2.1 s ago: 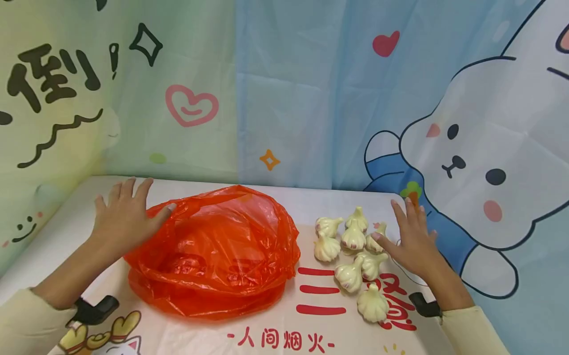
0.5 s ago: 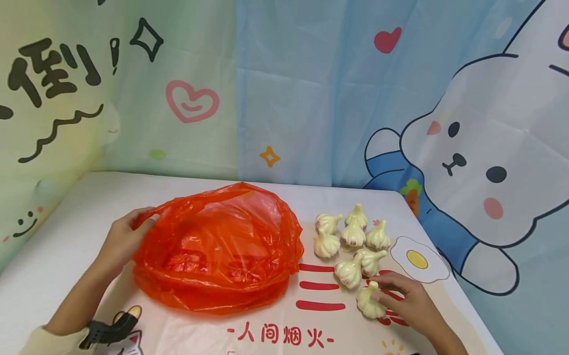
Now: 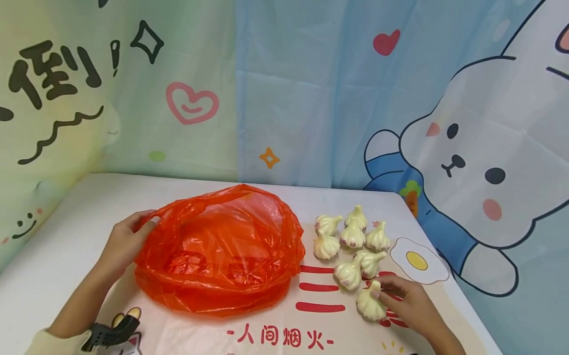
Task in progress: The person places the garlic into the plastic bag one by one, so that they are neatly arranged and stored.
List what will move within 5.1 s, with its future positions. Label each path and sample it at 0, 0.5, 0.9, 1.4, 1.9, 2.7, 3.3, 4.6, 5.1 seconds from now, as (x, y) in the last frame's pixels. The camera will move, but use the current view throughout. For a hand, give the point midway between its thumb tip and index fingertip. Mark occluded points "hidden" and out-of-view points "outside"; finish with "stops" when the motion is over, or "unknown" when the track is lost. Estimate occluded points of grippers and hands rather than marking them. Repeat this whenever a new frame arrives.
white garlic bulb: (371, 303) (365, 287) (357, 268) (329, 239) (307, 225) (265, 204) (252, 192) (213, 216) (214, 216)
right hand: (375, 284) (375, 268) (371, 249) (343, 223) (320, 209) (279, 191) (263, 178) (223, 205) (224, 203)

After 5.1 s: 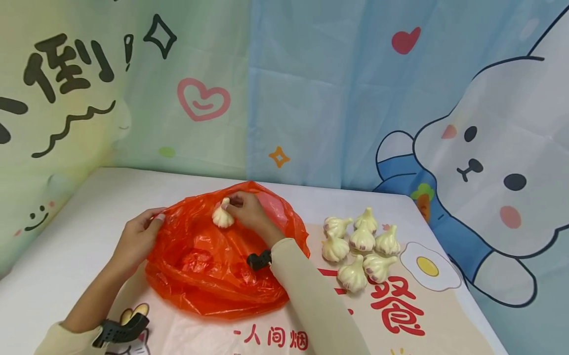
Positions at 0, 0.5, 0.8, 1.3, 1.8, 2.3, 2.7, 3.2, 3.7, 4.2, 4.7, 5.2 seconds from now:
white garlic bulb: (352, 275) (352, 275) (352, 275) (352, 275) (352, 275) (352, 275) (352, 275) (352, 275) (352, 275) (354, 277) (356, 277) (352, 263)
right hand: (233, 202) (234, 203) (234, 201) (242, 193) (263, 196) (298, 213) (323, 227) (357, 233) (364, 245) (358, 256) (362, 255) (360, 242)

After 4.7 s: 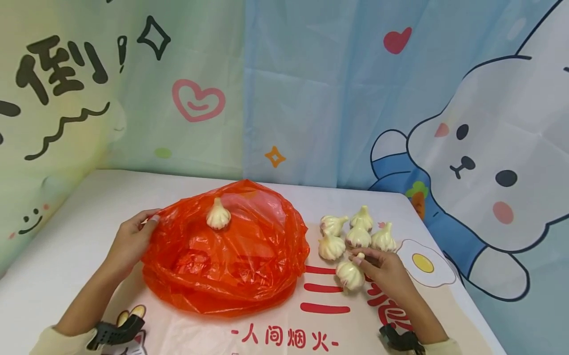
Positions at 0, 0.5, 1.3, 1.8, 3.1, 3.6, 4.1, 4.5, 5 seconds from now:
white garlic bulb: (349, 273) (345, 260) (323, 244) (301, 234) (243, 217) (238, 216) stops
right hand: (357, 252) (355, 240) (334, 224) (315, 214) (257, 197) (249, 198) stops

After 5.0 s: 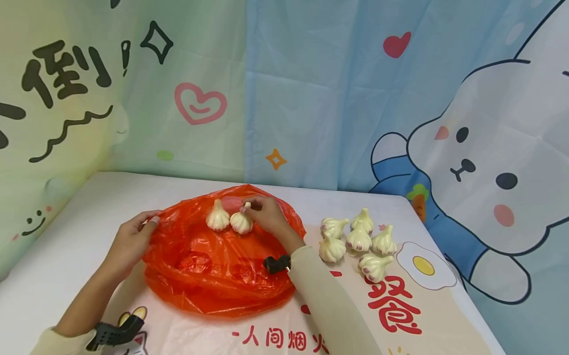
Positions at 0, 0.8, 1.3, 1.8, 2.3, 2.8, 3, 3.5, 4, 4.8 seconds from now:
white garlic bulb: (333, 249) (333, 249) (333, 249) (333, 249) (333, 249) (329, 250) (330, 250) (328, 250) (325, 238) (303, 226)
right hand: (251, 205) (260, 196) (287, 206) (328, 218) (332, 228) (331, 233) (331, 233) (331, 231) (334, 219) (313, 204)

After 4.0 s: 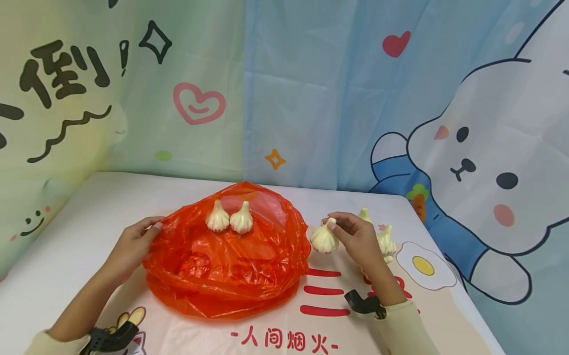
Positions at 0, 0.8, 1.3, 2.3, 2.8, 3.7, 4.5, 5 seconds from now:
white garlic bulb: (325, 238) (300, 224) (292, 213) (304, 190) (291, 189) (261, 212) (264, 220) (265, 221)
right hand: (333, 219) (312, 204) (305, 193) (322, 170) (308, 170) (270, 195) (273, 204) (277, 204)

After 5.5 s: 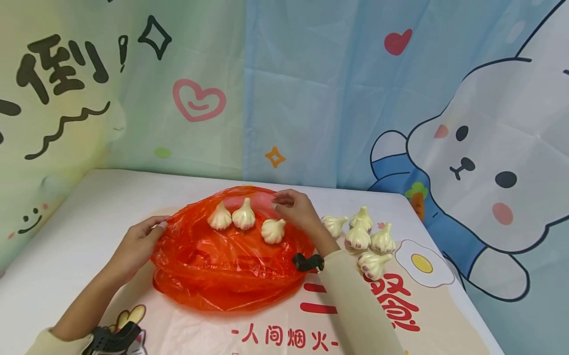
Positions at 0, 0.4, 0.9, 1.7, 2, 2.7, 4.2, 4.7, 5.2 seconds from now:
white garlic bulb with purple marks: (373, 264) (373, 264) (373, 264) (373, 264) (373, 264) (373, 264) (360, 247) (339, 238) (309, 229)
right hand: (281, 201) (287, 198) (311, 201) (351, 219) (373, 226) (397, 243) (376, 230) (353, 218) (322, 210)

